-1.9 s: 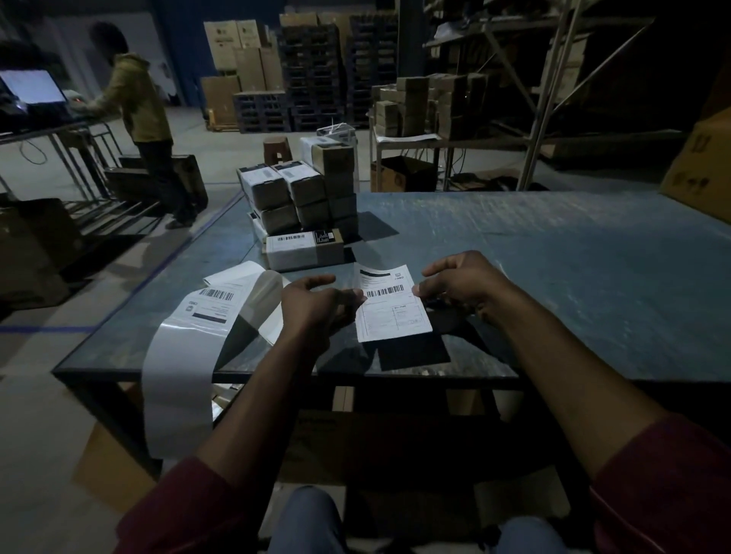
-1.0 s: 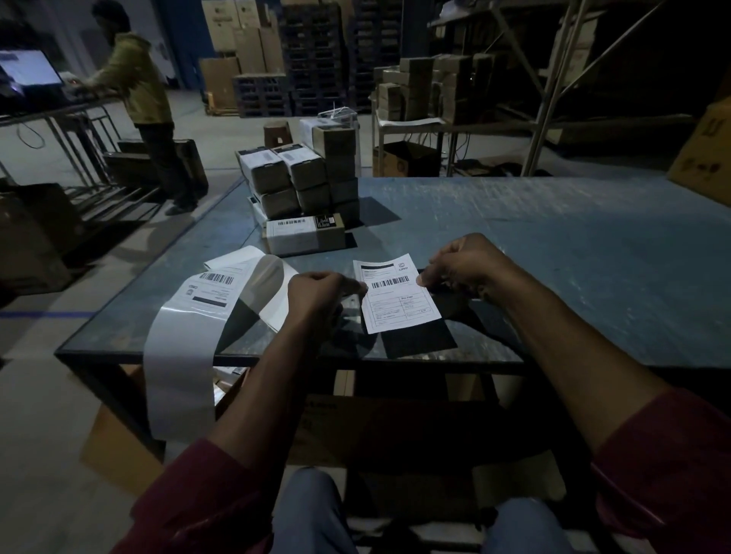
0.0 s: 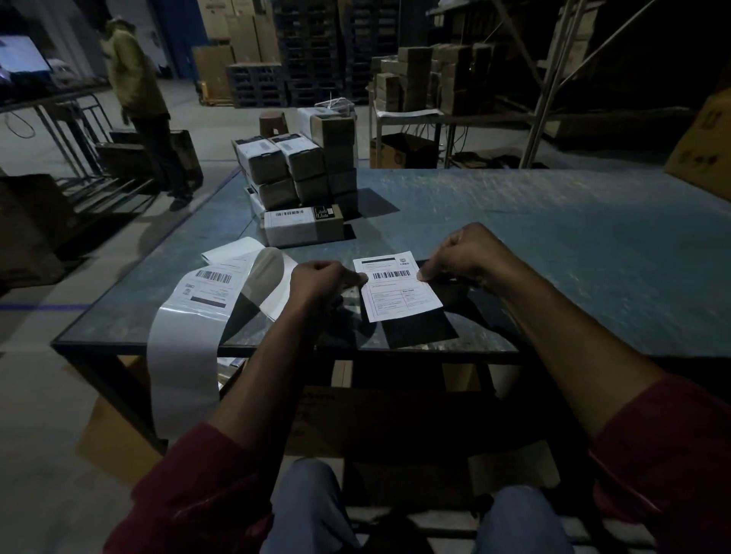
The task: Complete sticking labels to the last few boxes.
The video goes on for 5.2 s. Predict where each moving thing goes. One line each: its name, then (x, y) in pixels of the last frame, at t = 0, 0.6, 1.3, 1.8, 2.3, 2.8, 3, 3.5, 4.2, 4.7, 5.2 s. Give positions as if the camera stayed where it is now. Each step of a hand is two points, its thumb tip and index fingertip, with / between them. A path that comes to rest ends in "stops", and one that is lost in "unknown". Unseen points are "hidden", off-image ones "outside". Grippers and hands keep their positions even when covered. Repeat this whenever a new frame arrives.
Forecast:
white shipping label: (395, 286) (413, 291) (397, 289) (408, 268) (387, 260) (387, 275) (380, 276) (387, 254) (385, 235) (379, 252) (396, 258)
small cardboard box: (445, 295) (445, 295) (415, 284) (419, 282) (413, 285) (416, 292) (414, 292) (416, 270) (409, 244) (397, 253) (413, 250)
left hand: (359, 271)/(354, 278) (428, 322)/(411, 259) (381, 334)/(389, 270) (394, 325)/(400, 256) (382, 305)/(378, 263) (376, 295)/(370, 263) (369, 284)/(370, 262) (393, 302)/(383, 243) (372, 248)/(367, 240) (376, 289)/(366, 231) (395, 298)/(371, 232)
right hand: (412, 284)/(433, 275) (439, 265)/(434, 251) (445, 303)/(420, 256) (448, 282)/(418, 261) (429, 309)/(409, 259) (427, 288)/(403, 253) (433, 281)/(407, 260) (440, 263)/(430, 246) (431, 256)/(429, 248) (418, 294)/(426, 266) (436, 271)/(432, 248)

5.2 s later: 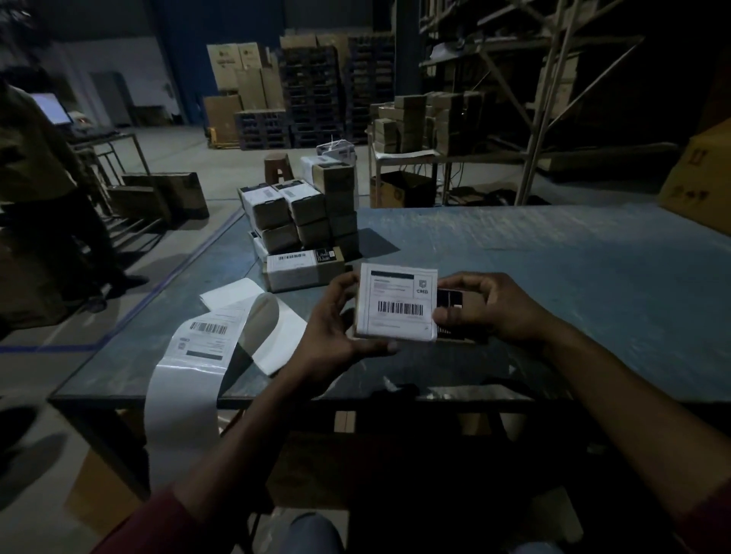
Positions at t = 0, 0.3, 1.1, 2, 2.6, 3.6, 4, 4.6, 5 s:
white shipping label: (397, 305) (394, 323) (385, 326) (394, 342) (335, 312) (290, 249) stops
small cardboard box: (413, 308) (413, 321) (402, 321) (408, 338) (352, 314) (310, 249) stops
left hand: (397, 347)/(372, 279) (386, 313)/(375, 286) (388, 314)/(368, 284) (363, 299)/(380, 300) (298, 260)/(314, 293) (212, 296)/(216, 297) (369, 281)/(373, 289) (616, 331)/(613, 343) (613, 335)/(615, 347)
right hand: (438, 319)/(433, 293) (429, 333)/(429, 291) (400, 308)/(419, 272) (430, 301)/(430, 280) (351, 346)/(352, 283) (307, 260)/(300, 223) (435, 290)/(434, 280) outside outside

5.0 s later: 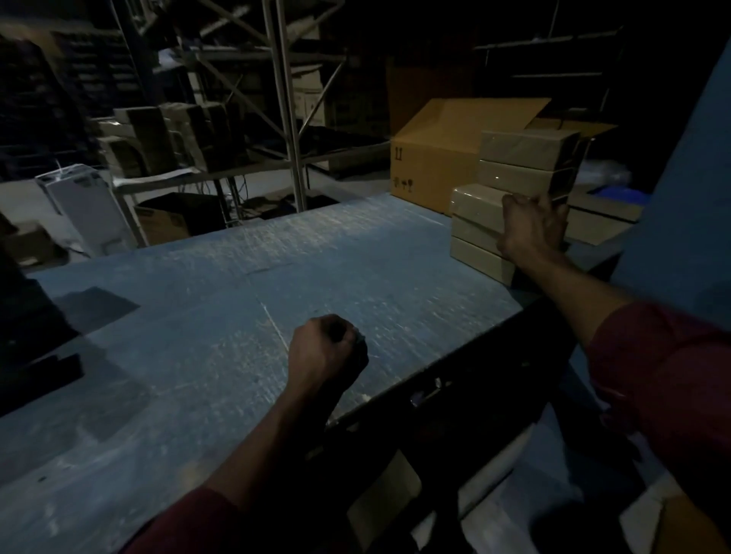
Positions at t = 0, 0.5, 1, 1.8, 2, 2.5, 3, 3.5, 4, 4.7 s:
small cardboard box: (489, 209) (379, 241) (124, 446) outside stops
left hand: (354, 337)/(357, 348) (341, 338)/(312, 310) (144, 478)/(100, 378) outside outside outside outside outside outside outside
right hand: (512, 242)/(513, 215) (400, 273)/(412, 231) (223, 371)/(238, 378) outside outside outside outside outside outside outside

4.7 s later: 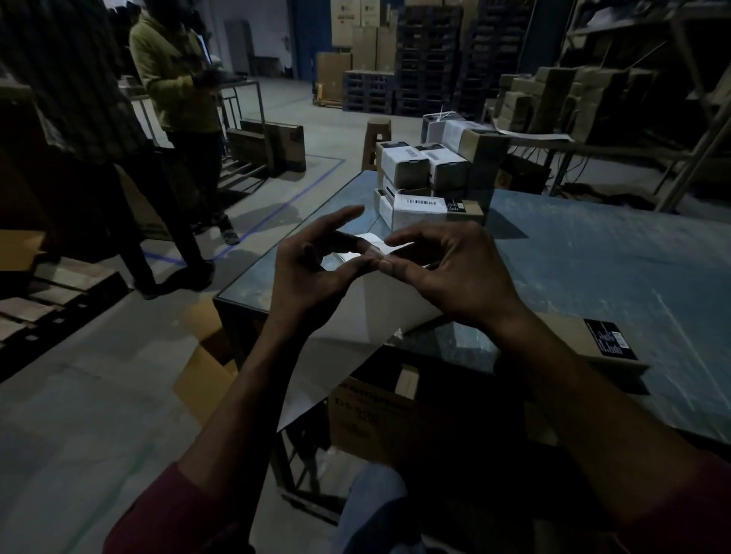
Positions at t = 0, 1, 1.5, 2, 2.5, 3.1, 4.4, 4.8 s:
white shipping label: (383, 250) (387, 249) (383, 262) (389, 251) (400, 260) (473, 232) (581, 299) (557, 316)
long strip of label backing paper: (360, 314) (355, 321) (359, 329) (356, 332) (356, 328) (345, 317) (477, 383) (477, 383)
left hand: (374, 260)/(354, 208) (378, 273)/(348, 207) (378, 283)/(351, 259) (375, 288)/(372, 277) (355, 291)/(351, 298) (335, 312)/(327, 319) (551, 271)/(561, 286) (613, 334)/(617, 348)
right hand: (382, 260)/(387, 235) (389, 264)/(396, 203) (379, 277)/(395, 204) (381, 273)/(400, 215) (410, 238)/(433, 196) (508, 203)/(542, 178) (631, 228)/(689, 181) (620, 232)/(671, 191)

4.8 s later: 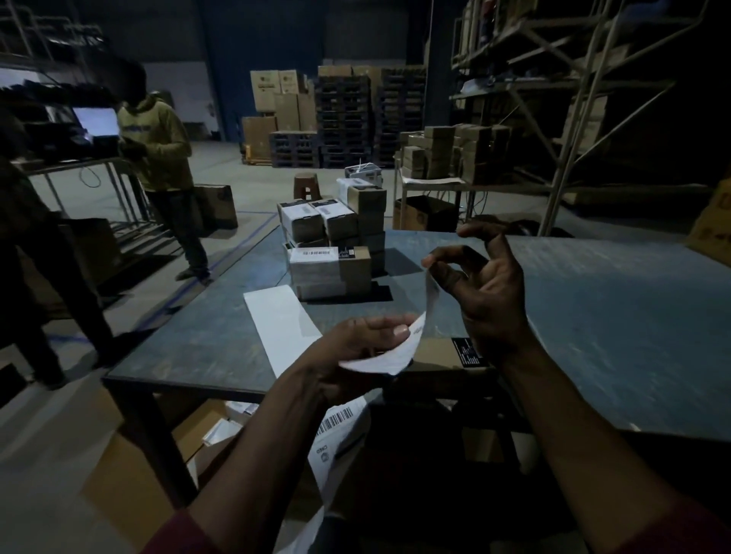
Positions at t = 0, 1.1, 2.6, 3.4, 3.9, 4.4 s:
small cardboard box: (440, 360) (440, 360) (440, 360) (447, 370) (443, 359) (433, 327)
white shipping label: (402, 343) (425, 345) (426, 360) (429, 362) (426, 363) (415, 338)
left hand: (429, 352)/(440, 362) (404, 345)/(391, 330) (408, 357)/(384, 338) (400, 334)/(412, 321) (391, 387)/(401, 319) (414, 330)/(401, 302)
right hand: (434, 267)/(455, 234) (452, 341)/(463, 328) (448, 356)/(469, 333) (448, 343)/(455, 324) (470, 389)/(460, 308) (449, 364)/(465, 266)

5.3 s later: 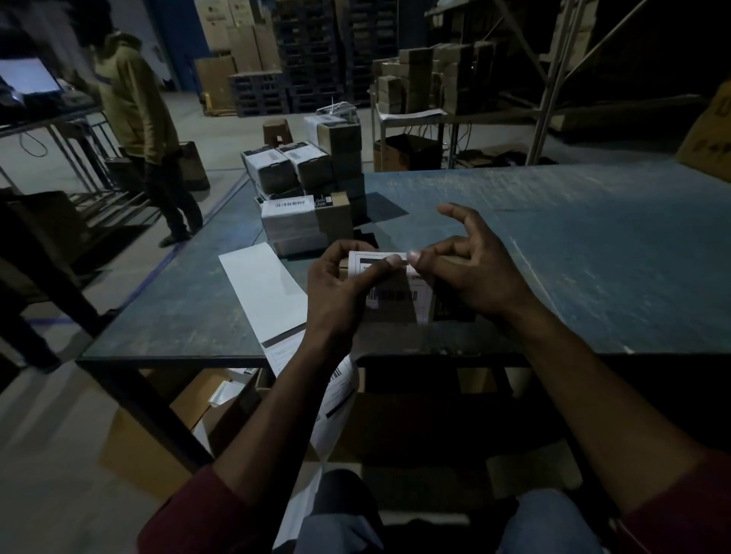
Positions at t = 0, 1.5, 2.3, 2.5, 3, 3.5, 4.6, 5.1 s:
small cardboard box: (409, 289) (415, 297) (424, 316) (428, 316) (432, 314) (436, 317) (377, 266) (307, 190)
white shipping label: (392, 299) (405, 268) (401, 289) (420, 287) (419, 290) (422, 296) (360, 266) (294, 187)
left hand: (395, 263)/(378, 260) (362, 261)/(384, 281) (396, 306)/(398, 275) (394, 297)/(400, 275) (402, 316)/(392, 294) (402, 317)/(405, 299) (346, 290)/(335, 242) (284, 239)/(247, 181)
right hand: (410, 253)/(438, 205) (429, 326)/(413, 247) (453, 301)/(435, 280) (456, 299)/(439, 280) (455, 323)/(463, 286) (461, 324)/(463, 308) (405, 266)/(390, 220) (330, 208)/(325, 160)

